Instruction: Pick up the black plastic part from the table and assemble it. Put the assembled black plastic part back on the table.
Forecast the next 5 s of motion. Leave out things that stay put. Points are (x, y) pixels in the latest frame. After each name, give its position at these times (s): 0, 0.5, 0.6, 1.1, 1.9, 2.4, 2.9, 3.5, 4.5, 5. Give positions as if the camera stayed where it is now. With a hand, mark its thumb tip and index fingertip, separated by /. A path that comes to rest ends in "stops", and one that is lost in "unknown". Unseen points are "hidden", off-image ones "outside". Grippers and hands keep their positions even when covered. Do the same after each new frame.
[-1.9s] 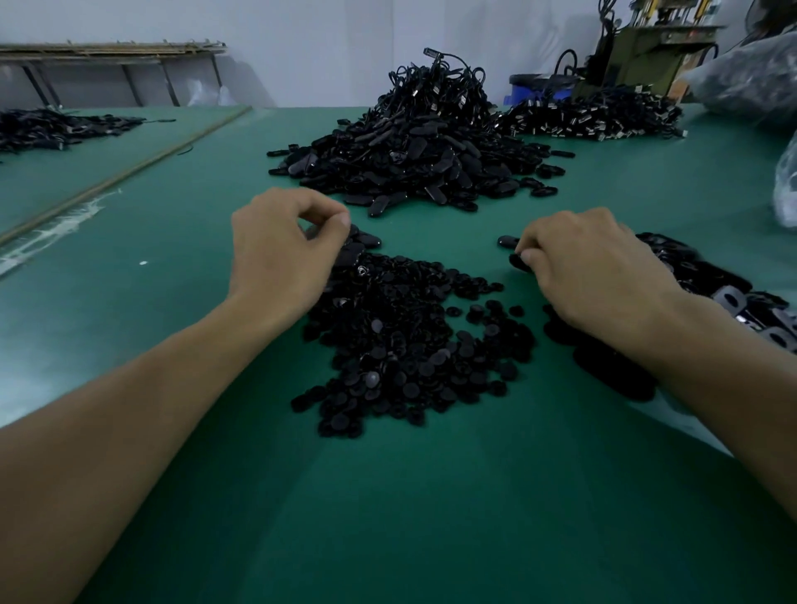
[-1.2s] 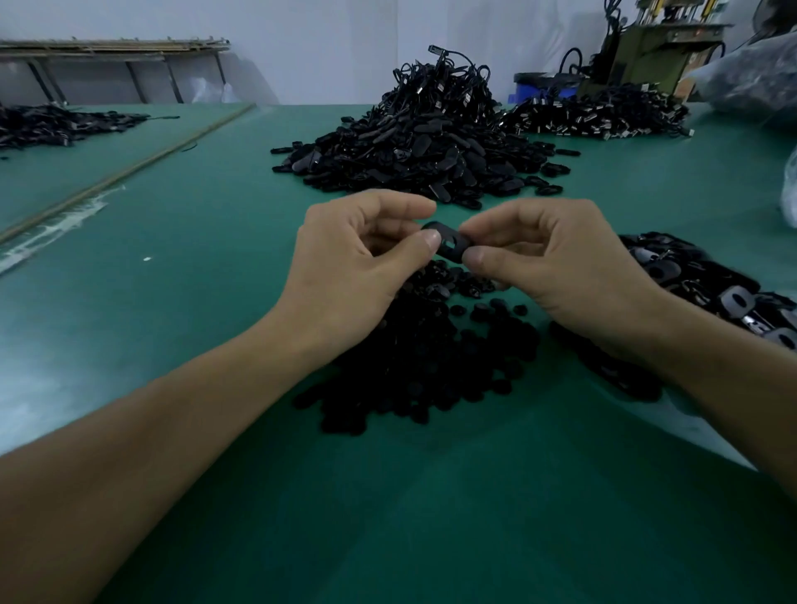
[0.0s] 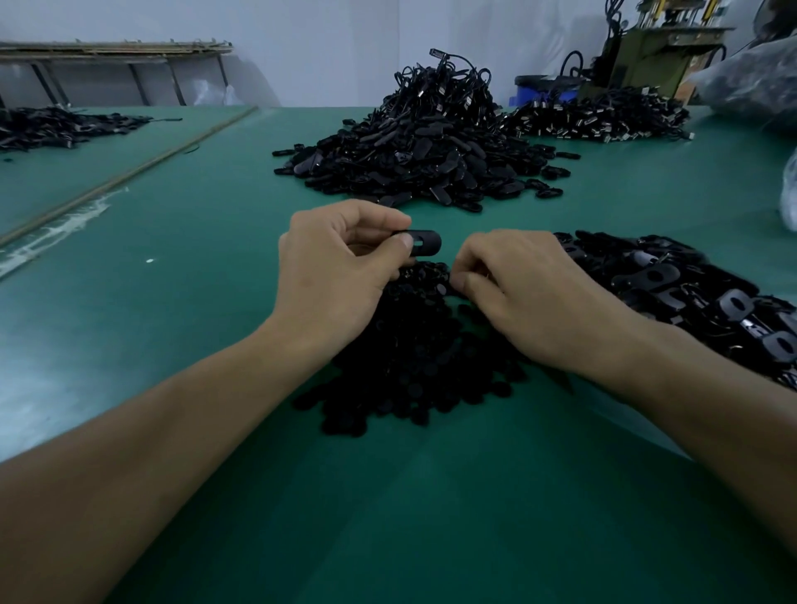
black oval plastic shell: (417, 243) (420, 243) (421, 243) (443, 243) (436, 247) (440, 247) (443, 248) (444, 251) (438, 249) (330, 222)
small round black button: (452, 283) (462, 266) (455, 262) (452, 238) (445, 248) hidden hidden hidden hidden hidden
left hand: (405, 241)/(410, 226) (408, 241)/(411, 225) (410, 240)/(412, 224) (439, 249)/(441, 229) (442, 250)/(446, 229) (444, 248)/(442, 225) (443, 251)/(440, 228) (445, 255)/(442, 232) (435, 260)/(430, 239) (327, 222)/(320, 196)
right hand: (453, 270)/(456, 286) (454, 269)/(456, 255) (450, 266)/(451, 259) (457, 241)/(452, 231) (447, 256)/(447, 251) (453, 254)/(449, 251) (455, 257)/(454, 256) (455, 258)/(457, 254) (450, 253)/(448, 254) (523, 262)/(540, 267)

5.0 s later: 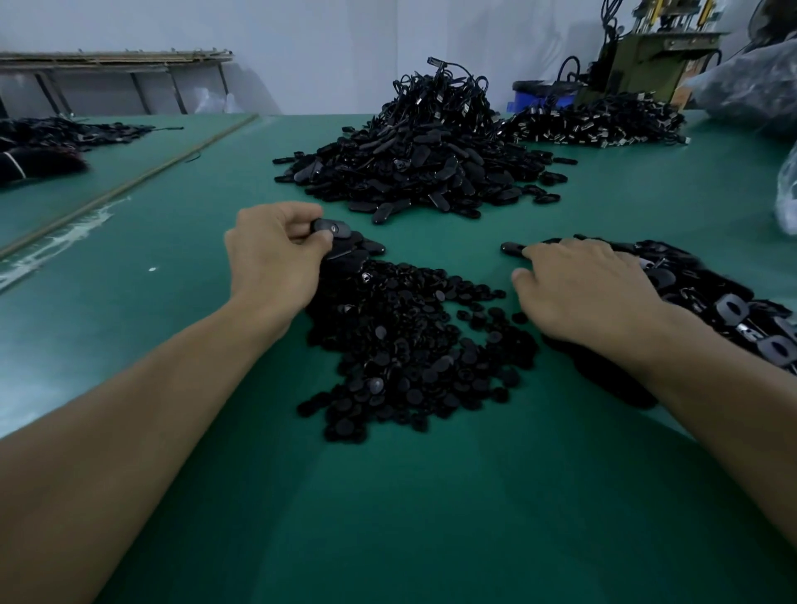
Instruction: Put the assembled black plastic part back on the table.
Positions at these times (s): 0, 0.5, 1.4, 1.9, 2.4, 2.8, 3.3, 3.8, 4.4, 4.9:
black oval plastic shell: hidden (540, 264) (490, 263) (486, 249) (447, 255) (425, 239) (414, 219) (416, 227) (426, 247) (435, 252)
small round black button: hidden hidden hidden hidden hidden hidden (443, 296) (453, 271) (453, 257) (447, 251)
left hand: (327, 229)/(320, 204) (329, 235)/(319, 225) (423, 250)/(430, 246) (422, 255)/(427, 249) (432, 247)/(440, 235) (433, 244)/(436, 210) (416, 235)/(412, 191) (410, 243)/(415, 190) (415, 249)/(423, 230) (436, 258)/(443, 235)
right hand: (521, 268)/(538, 272) (540, 270)/(520, 242) (501, 250)/(502, 256) (499, 249)/(499, 255) (459, 252)/(455, 248) (445, 273)/(444, 265) (442, 293)/(426, 286) (460, 259)/(455, 271) (453, 264)/(452, 255) (451, 256)/(448, 249)

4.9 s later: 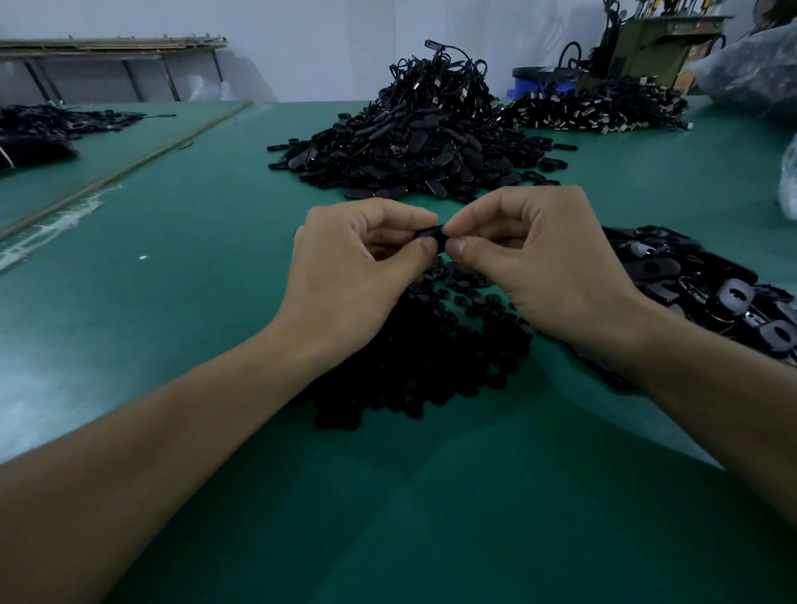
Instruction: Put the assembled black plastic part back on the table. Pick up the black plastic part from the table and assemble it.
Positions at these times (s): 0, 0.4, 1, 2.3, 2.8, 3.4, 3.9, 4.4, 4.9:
black oval plastic shell: (431, 238) (433, 240) (427, 233) (429, 237) (437, 245) (440, 245) (438, 239) (431, 243) (379, 222)
left hand: (432, 244)/(439, 220) (436, 249)/(444, 227) (432, 237)/(440, 221) (431, 245)/(438, 229) (429, 247)/(430, 227) (435, 250)/(433, 233) (435, 245)/(430, 229) (424, 250)/(417, 232) (375, 228)/(380, 213)
right hand: (447, 242)/(444, 234) (450, 243)/(443, 238) (440, 240)/(438, 226) (442, 236)/(433, 225) (445, 247)/(449, 250) (450, 247)/(452, 248) (446, 242)/(455, 242) (447, 240)/(440, 240) (517, 228)/(492, 218)

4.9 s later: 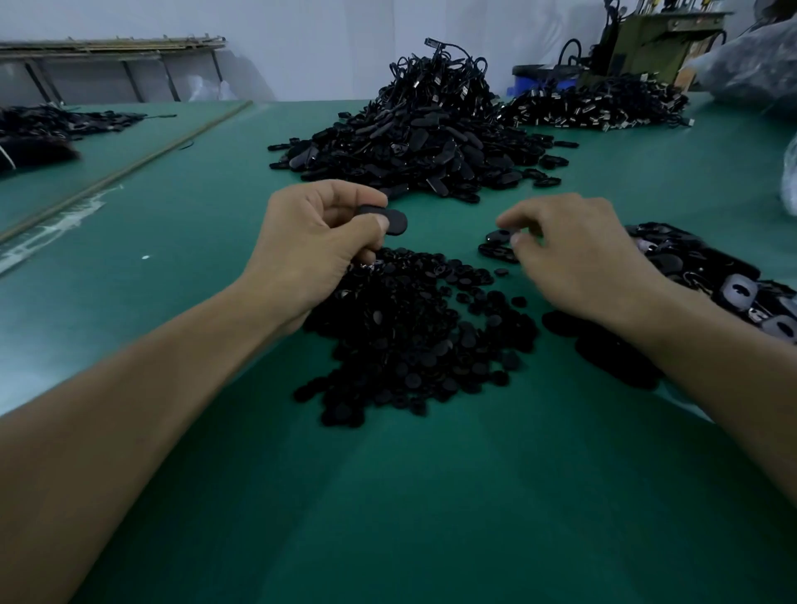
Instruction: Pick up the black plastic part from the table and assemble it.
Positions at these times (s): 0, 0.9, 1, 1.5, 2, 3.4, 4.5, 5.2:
black oval plastic shell: (381, 220) (433, 234) (433, 234) (356, 215) (332, 222) hidden hidden hidden
black oval plastic shell: (502, 237) (502, 236) (502, 236) (503, 236) (500, 235) (410, 204) (424, 229) (436, 238)
small round black button: hidden hidden hidden hidden hidden (442, 286) (452, 252) (447, 232)
left hand: (377, 226)/(382, 211) (432, 244)/(431, 227) (432, 247)/(429, 227) (349, 218)/(350, 200) (334, 219)/(322, 209) (402, 212)/(426, 195) (415, 242)/(415, 215) (433, 251)/(435, 225)
right hand: (519, 225)/(494, 216) (443, 239)/(440, 238) (441, 238)/(439, 237) (514, 241)/(494, 226) (521, 216)/(504, 228) (441, 283)/(437, 285) (448, 249)/(443, 239) (447, 231)/(443, 222)

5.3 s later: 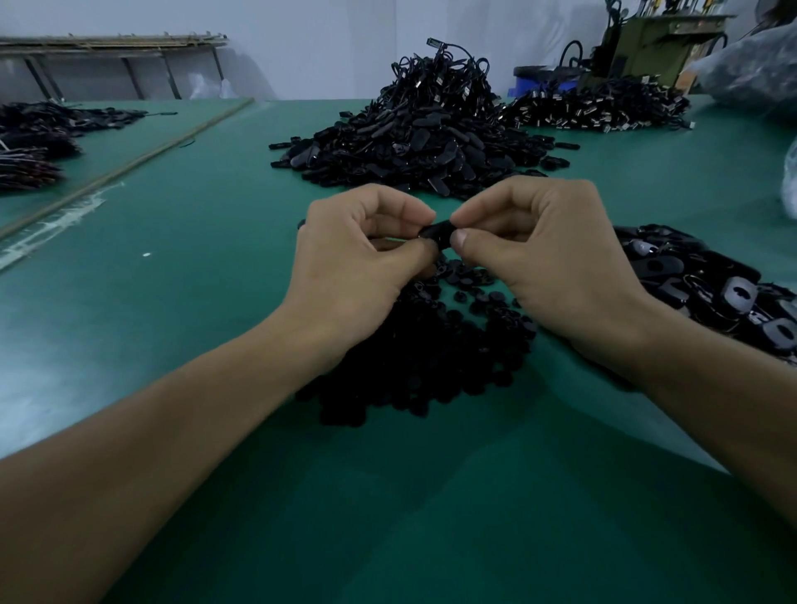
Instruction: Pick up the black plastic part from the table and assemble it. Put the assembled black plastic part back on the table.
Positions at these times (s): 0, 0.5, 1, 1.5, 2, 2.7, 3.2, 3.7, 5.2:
black oval plastic shell: (438, 235) (440, 228) (439, 230) (435, 237) (446, 240) (444, 241) (444, 248) (402, 239) hidden
left hand: (436, 251)/(432, 224) (436, 246)/(435, 220) (439, 248)/(442, 219) (434, 243)/(440, 220) (445, 250)/(433, 211) (445, 257)/(439, 221) (449, 264)/(434, 231) (405, 240)/(394, 223) (429, 237)/(433, 206)
right hand: (452, 232)/(452, 225) (454, 225)/(456, 220) (454, 225)/(453, 223) (444, 239)/(431, 227) (451, 243)/(454, 228) (451, 244)/(459, 238) (452, 255)/(458, 248) (469, 231)/(456, 218) (456, 236)/(440, 211)

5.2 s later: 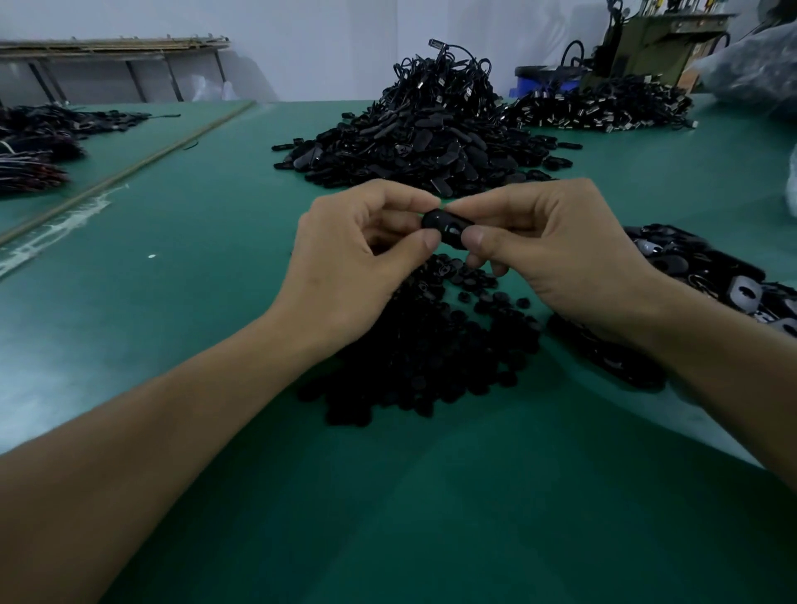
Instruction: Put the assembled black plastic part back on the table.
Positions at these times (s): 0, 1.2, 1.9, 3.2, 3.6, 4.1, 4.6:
black oval plastic shell: (448, 229) (417, 230) (424, 237) (440, 237) (435, 240) stops
small round black button: hidden (459, 278) (457, 253) (449, 235) stops
left hand: (433, 238)/(437, 207) (405, 230)/(408, 219) (412, 235)/(415, 222) (440, 246)/(446, 228) (434, 237)/(441, 222) (433, 235)/(432, 218) (434, 234)/(431, 219)
right hand: (460, 236)/(444, 212) (458, 276)/(449, 269) (459, 250)/(448, 248) (450, 239)/(449, 238) (446, 240)/(441, 234) (445, 236)/(442, 233) (450, 242)/(434, 231)

